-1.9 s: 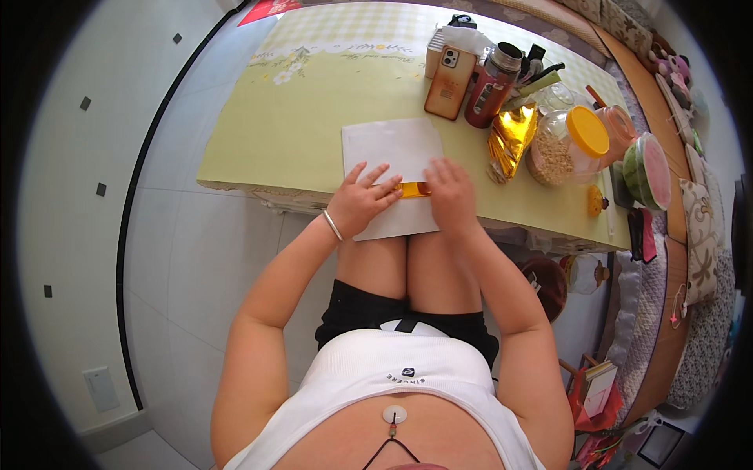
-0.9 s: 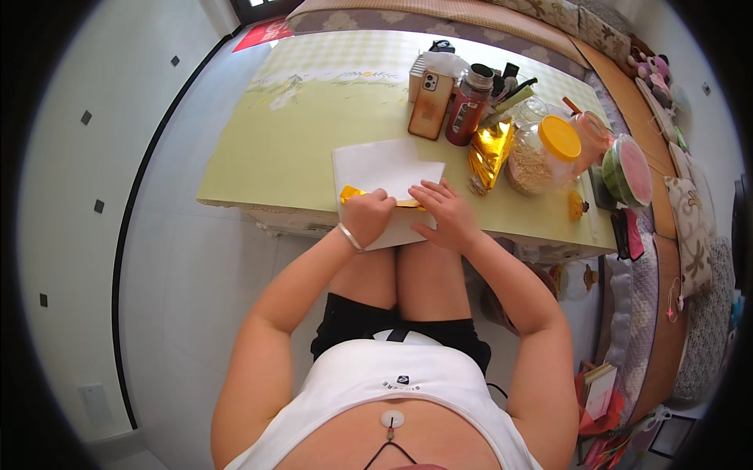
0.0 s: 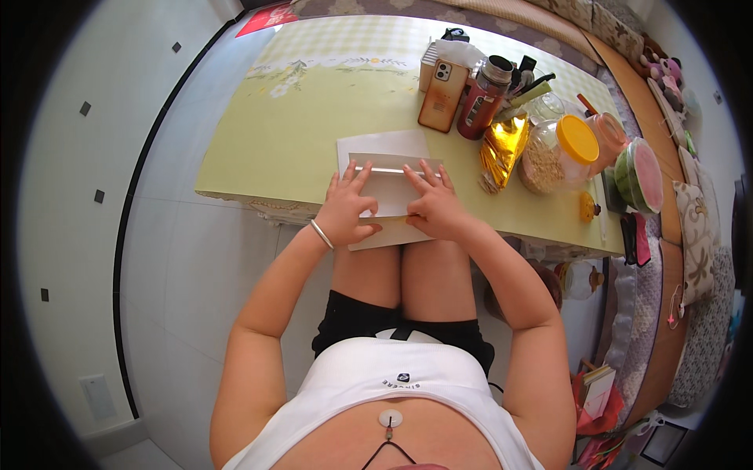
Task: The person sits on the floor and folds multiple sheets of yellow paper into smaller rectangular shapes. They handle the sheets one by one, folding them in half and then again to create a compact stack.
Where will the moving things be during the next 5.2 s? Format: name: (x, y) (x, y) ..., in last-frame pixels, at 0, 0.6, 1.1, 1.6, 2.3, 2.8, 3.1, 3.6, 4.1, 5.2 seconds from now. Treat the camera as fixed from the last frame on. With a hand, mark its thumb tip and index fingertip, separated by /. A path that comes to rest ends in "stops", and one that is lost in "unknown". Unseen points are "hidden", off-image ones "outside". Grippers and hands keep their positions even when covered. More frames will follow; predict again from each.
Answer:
gold foil paper sheet with white back: (392, 193) (392, 186) (391, 189) (390, 187) (389, 181) (379, 183) (380, 185) (379, 190) (380, 190) (386, 193)
left hand: (372, 224)/(369, 212) (365, 181)/(357, 172) (402, 227)/(393, 185) (400, 232)/(400, 189) (392, 213)/(384, 195) (394, 201)/(385, 207) (391, 197)/(384, 205) (347, 207)/(354, 196) (357, 208)/(363, 194) (358, 204)/(354, 204)
right hand: (410, 219)/(415, 216) (418, 181)/(429, 183) (419, 183)/(428, 184) (418, 186)/(427, 163) (418, 210)/(419, 198) (409, 196)/(412, 179) (391, 235)/(398, 190) (399, 249)/(380, 213) (414, 226)/(398, 216) (391, 211)/(399, 211)

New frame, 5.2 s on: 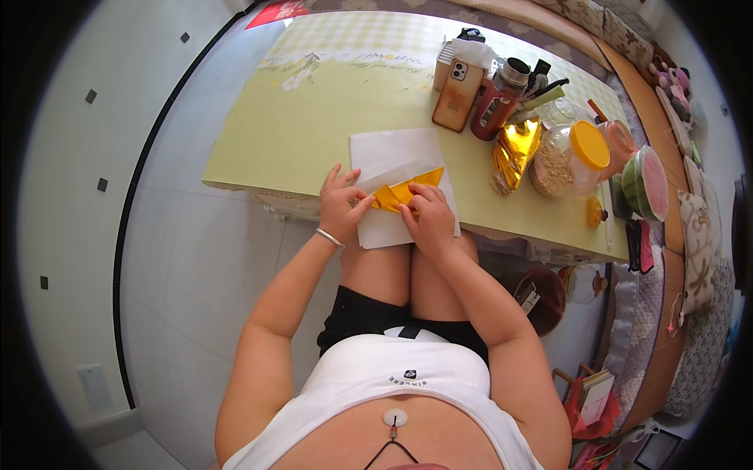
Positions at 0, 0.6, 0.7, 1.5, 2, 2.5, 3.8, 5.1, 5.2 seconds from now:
gold foil paper sheet with white back: (398, 190) (400, 189) (402, 189) (408, 192) (409, 199) (400, 178) (421, 201) (521, 148) (522, 146)
left hand: (370, 200)/(365, 200) (378, 193)/(367, 194) (375, 190)/(367, 185) (384, 190)/(374, 173) (387, 213)/(389, 193) (363, 185)/(361, 179) (375, 207)/(372, 207) (508, 154)/(508, 162) (510, 154)/(509, 164)
right hand: (403, 209)/(411, 208) (405, 207)/(398, 189) (406, 209)/(396, 187) (434, 174)/(426, 150) (432, 196)/(422, 173) (436, 184)/(434, 170) (455, 205)/(454, 208) (511, 196)/(508, 193) (512, 196)/(509, 193)

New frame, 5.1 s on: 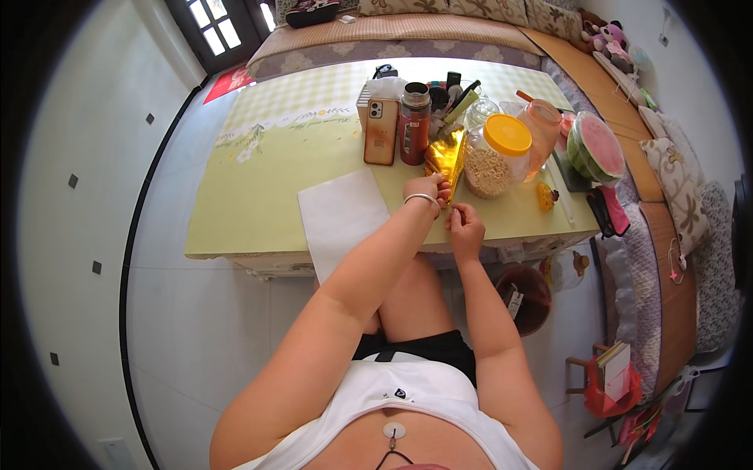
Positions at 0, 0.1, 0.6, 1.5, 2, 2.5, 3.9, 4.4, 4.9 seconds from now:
gold foil paper sheet with white back: (344, 220) (344, 220) (342, 227) (325, 227) (334, 220) (334, 225) (337, 232) (331, 230) (325, 230)
stack of white-backed paper sheets: (346, 223) (346, 223) (345, 229) (343, 253) stops
left hand: (442, 170)/(444, 177) (443, 169)/(444, 180) (333, 222)/(332, 218) (322, 257)/(321, 250) (316, 222)/(312, 232) (322, 235)/(310, 242) (320, 230)/(322, 236) (324, 236)/(323, 239) (322, 237)/(324, 237)
right hand: (455, 208)/(452, 207) (456, 208)/(453, 207) (402, 253)/(392, 238) (394, 236)/(390, 227) (388, 211)/(395, 214) (395, 201)/(396, 212) (393, 209)/(392, 215) (385, 226)/(386, 217) (376, 267)/(368, 254)

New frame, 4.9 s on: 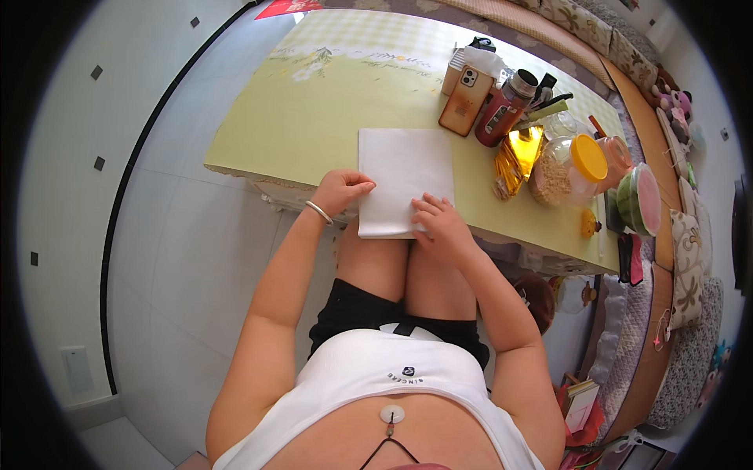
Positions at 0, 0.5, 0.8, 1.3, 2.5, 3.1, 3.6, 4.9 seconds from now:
gold foil paper sheet with white back: (405, 183) (403, 186) (408, 176) (404, 175) (405, 174) (403, 175) (405, 177) (402, 204)
left hand: (371, 185)/(371, 186) (368, 195)/(363, 190) (365, 182)/(359, 186) (365, 180)/(356, 187) (381, 214)/(383, 175) (364, 166)/(363, 150) (369, 165)/(370, 164) (368, 191)/(356, 192)
right hand: (418, 233)/(415, 218) (435, 191)/(437, 191) (448, 186)/(453, 189) (444, 181)/(453, 189) (394, 220)/(411, 181) (436, 177)/(446, 161) (447, 166)/(445, 172) (438, 212)/(446, 217)

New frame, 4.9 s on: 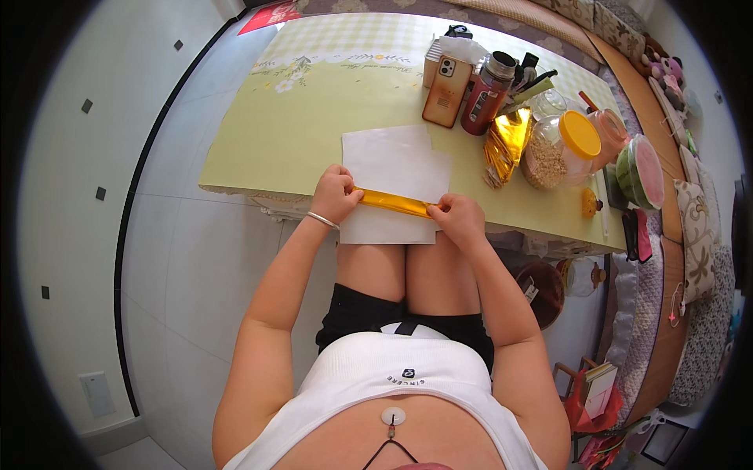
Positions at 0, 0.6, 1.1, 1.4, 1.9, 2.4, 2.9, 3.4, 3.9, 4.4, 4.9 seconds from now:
gold foil paper sheet with white back: (394, 203) (391, 202) (390, 204) (395, 199) (395, 199) (391, 206) (405, 177) (398, 186) (395, 182) stops
left hand: (359, 193)/(348, 196) (360, 193)/(353, 189) (356, 208)/(369, 189) (384, 205)/(387, 186) (359, 190)/(359, 177) (354, 170)/(364, 164) (391, 226)/(396, 201) (370, 208)/(369, 205) (365, 180)/(357, 183) (404, 228)/(394, 185) (403, 228)/(396, 182)
right hand: (431, 207)/(440, 212) (410, 224)/(399, 204) (417, 224)/(408, 201) (408, 214)/(406, 197) (436, 216)/(433, 202) (439, 211)/(429, 196) (418, 216)/(419, 216) (417, 211)/(420, 206) (419, 173)/(427, 177) (416, 171)/(427, 174) (419, 168)/(426, 158)

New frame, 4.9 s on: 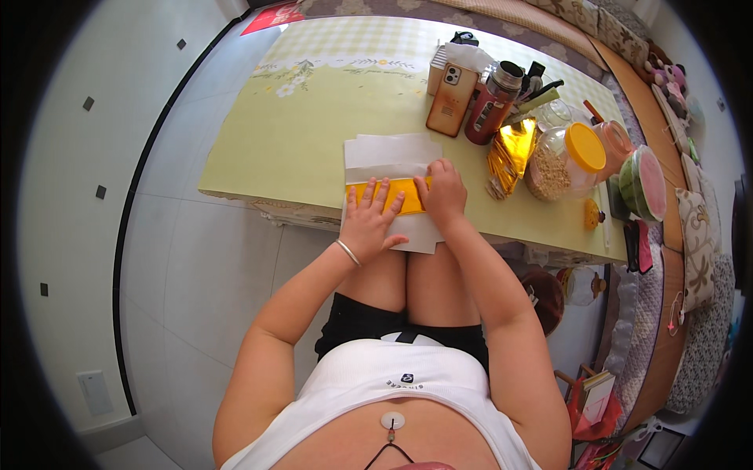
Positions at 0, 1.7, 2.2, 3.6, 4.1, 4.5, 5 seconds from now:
gold foil paper sheet with white back: (394, 193) (385, 178) (384, 178) (391, 188) (389, 195) stops
left hand: (405, 239)/(398, 191) (397, 193)/(390, 198) (388, 200)/(385, 197) (386, 210)/(382, 208) (358, 201)/(351, 201) (368, 193)/(358, 194) (368, 196)/(362, 192)
right hand: (422, 177)/(429, 167) (417, 198)/(419, 175) (392, 229)/(399, 185) (405, 214)/(399, 197) (389, 211)/(399, 210) (393, 208)/(394, 199) (394, 211)/(385, 192)

